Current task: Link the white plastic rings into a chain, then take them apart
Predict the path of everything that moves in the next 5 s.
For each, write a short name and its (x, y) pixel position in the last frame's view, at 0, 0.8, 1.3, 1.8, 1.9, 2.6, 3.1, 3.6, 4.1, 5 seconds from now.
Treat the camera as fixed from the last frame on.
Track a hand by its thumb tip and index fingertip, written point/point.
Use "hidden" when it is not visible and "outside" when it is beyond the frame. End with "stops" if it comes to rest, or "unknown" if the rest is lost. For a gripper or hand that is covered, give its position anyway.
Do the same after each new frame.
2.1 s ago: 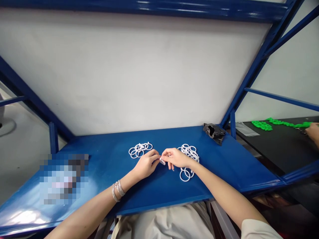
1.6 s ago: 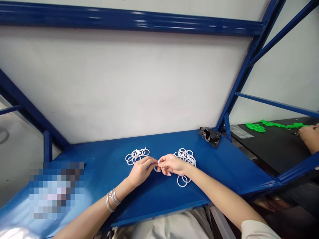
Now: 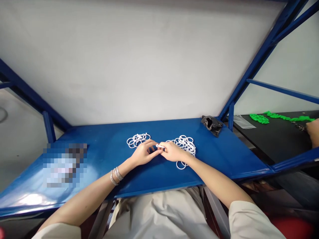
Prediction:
white plastic ring: (160, 147) (158, 147) (157, 150) (159, 141) (154, 137) hidden hidden hidden hidden hidden
white plastic ring: hidden hidden hidden hidden hidden (171, 142) (161, 147) (160, 145) (164, 149) (162, 143)
left hand: (161, 150)/(160, 147) (157, 145)/(155, 148) (159, 148)/(154, 155) (155, 142)/(153, 147) (151, 139)/(150, 142) (155, 145)/(155, 140) (161, 151)/(160, 147) (157, 145)/(160, 143) (158, 147)/(161, 141) (157, 145)/(158, 142)
right hand: (160, 152)/(161, 153) (156, 150)/(158, 148) (157, 151)/(160, 155) (159, 144)/(158, 141) (165, 135)/(164, 134) (170, 140)/(169, 141) (161, 144)/(162, 144) (159, 147)/(160, 148) (158, 147)/(163, 151) (161, 143)/(162, 147)

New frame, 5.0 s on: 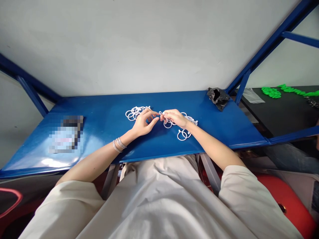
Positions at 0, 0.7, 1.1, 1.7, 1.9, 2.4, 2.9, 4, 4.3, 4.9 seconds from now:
white plastic ring: (163, 116) (162, 119) (162, 119) (157, 116) (158, 121) (159, 125) (159, 119) hidden hidden (173, 109)
left hand: (158, 117)/(159, 115) (159, 119)/(159, 118) (160, 119)/(158, 117) (157, 113)/(153, 116) (159, 116)/(158, 121) (162, 118)/(159, 125) (157, 117)/(157, 120) (162, 126)/(162, 124) (162, 127)/(162, 125) (162, 122)/(161, 121)
right hand: (162, 116)/(163, 120) (160, 121)/(157, 116) (156, 125)/(158, 117) (161, 114)/(158, 113) (162, 115)/(159, 117) (164, 111)/(164, 111) (158, 119)/(155, 116) (172, 101)/(175, 110) (178, 94)/(183, 105) (175, 95)/(169, 111)

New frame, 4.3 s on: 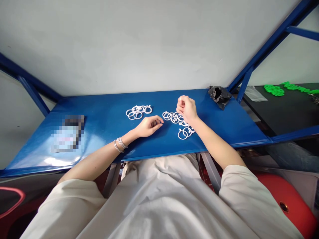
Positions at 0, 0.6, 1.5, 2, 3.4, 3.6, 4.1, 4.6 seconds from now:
white plastic ring: hidden (173, 107) (163, 122) hidden hidden hidden hidden hidden
left hand: (163, 126)/(163, 124) (163, 121)/(161, 120) (163, 122)/(161, 125) (162, 120)/(161, 121) (146, 114)/(146, 111) (145, 116)/(149, 113) (159, 118)/(160, 115) (161, 120)/(159, 117)
right hand: (179, 92)/(183, 104) (176, 94)/(170, 110) (162, 123)/(168, 125) (163, 110)/(166, 114) (169, 112)/(170, 114) (165, 108)/(170, 109) (160, 116)/(165, 116) (160, 122)/(162, 122)

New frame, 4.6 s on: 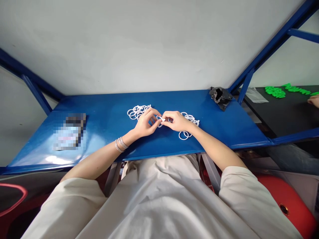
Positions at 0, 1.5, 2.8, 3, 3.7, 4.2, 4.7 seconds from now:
white plastic ring: (162, 119) (161, 120) (165, 118) (165, 120) (164, 121) (187, 98) hidden
left hand: (162, 120)/(160, 117) (161, 121)/(157, 127) (163, 121)/(163, 124) (164, 122)/(163, 122) (165, 121)/(161, 122) (165, 123)/(161, 127) (166, 123)/(161, 128)
right hand: (161, 122)/(163, 122) (161, 127)/(157, 117) (163, 122)/(157, 116) (162, 124)/(159, 117) (163, 122)/(166, 123) (184, 95)/(187, 102) (190, 91)/(195, 98)

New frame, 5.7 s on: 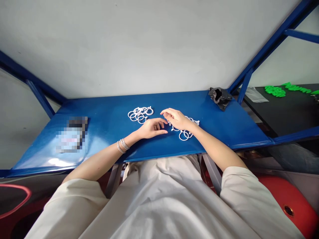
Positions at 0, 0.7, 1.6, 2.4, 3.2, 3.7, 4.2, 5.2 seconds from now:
white plastic ring: hidden (172, 118) (168, 117) (167, 121) (165, 122) (164, 131) (163, 125) (166, 115)
left hand: (168, 134)/(167, 125) (164, 134)/(155, 130) (162, 124)/(161, 122) (165, 129)/(163, 126) (166, 131)/(163, 128) (166, 142)/(156, 137) (166, 136)/(161, 132) (166, 132)/(167, 113)
right hand: (162, 114)/(161, 117) (169, 124)/(167, 118) (165, 115)/(168, 115) (162, 125)/(165, 125) (160, 125)/(170, 125) (162, 137)/(173, 131) (161, 128)/(166, 127) (163, 115)/(160, 108)

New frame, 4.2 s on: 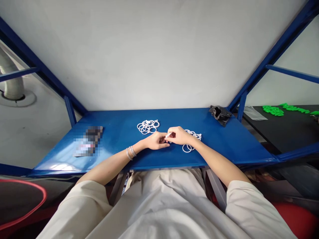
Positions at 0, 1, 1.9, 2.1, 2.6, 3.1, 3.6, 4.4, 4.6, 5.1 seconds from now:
white plastic ring: (168, 137) (172, 127) (170, 131) (170, 132) (168, 133) (169, 132) (167, 132) (166, 134) (168, 134) (170, 131)
left hand: (170, 146)/(166, 143) (171, 143)/(172, 126) (167, 130)/(164, 136) (168, 131)/(165, 138) (168, 133)/(165, 139) (166, 129)/(164, 134) (168, 129)/(165, 133) (168, 133)/(161, 139) (166, 130)/(159, 136) (168, 129)/(163, 136)
right hand: (166, 139)/(171, 138) (169, 128)/(166, 121) (166, 133)/(164, 130) (166, 134)/(168, 136) (166, 135)/(170, 138) (165, 137)/(165, 131) (165, 133)/(167, 134) (166, 141)/(166, 133) (167, 143)/(165, 135) (168, 134)/(164, 126)

